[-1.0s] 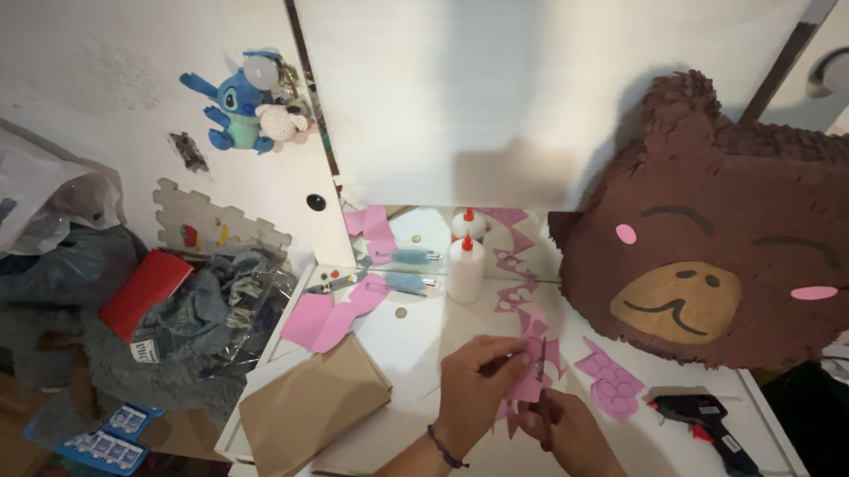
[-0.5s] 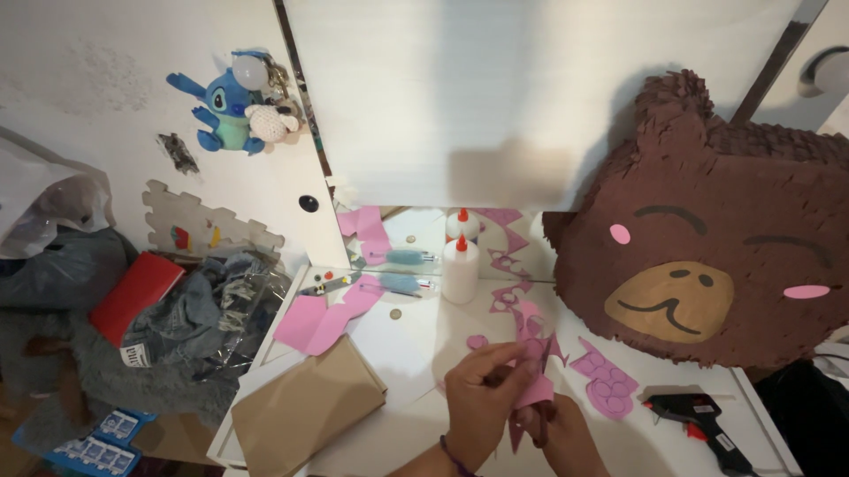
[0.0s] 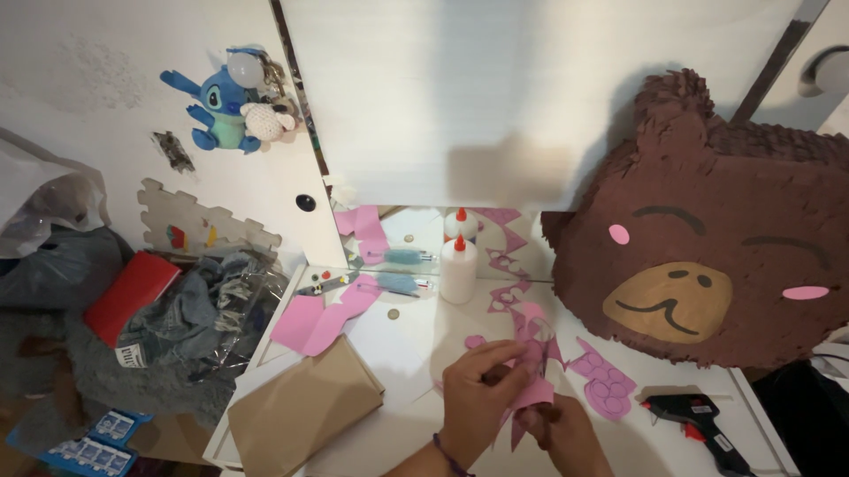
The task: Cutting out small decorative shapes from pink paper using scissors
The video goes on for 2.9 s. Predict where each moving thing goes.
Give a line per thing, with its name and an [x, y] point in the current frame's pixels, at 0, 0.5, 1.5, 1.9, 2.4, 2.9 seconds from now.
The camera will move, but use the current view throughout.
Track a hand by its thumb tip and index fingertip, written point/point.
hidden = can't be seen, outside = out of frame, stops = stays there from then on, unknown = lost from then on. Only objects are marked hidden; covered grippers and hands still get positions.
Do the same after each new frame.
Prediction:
pink paper piece: [533, 372] [530, 372] [526, 366] [526, 358] stops
left hand: [529, 365]/[528, 350] [532, 366]/[528, 347] [517, 367]/[527, 347] [512, 363]/[526, 347] stops
right hand: [523, 414]/[531, 431] [521, 415]/[533, 433] [523, 419]/[537, 437] [532, 429]/[542, 441] stops

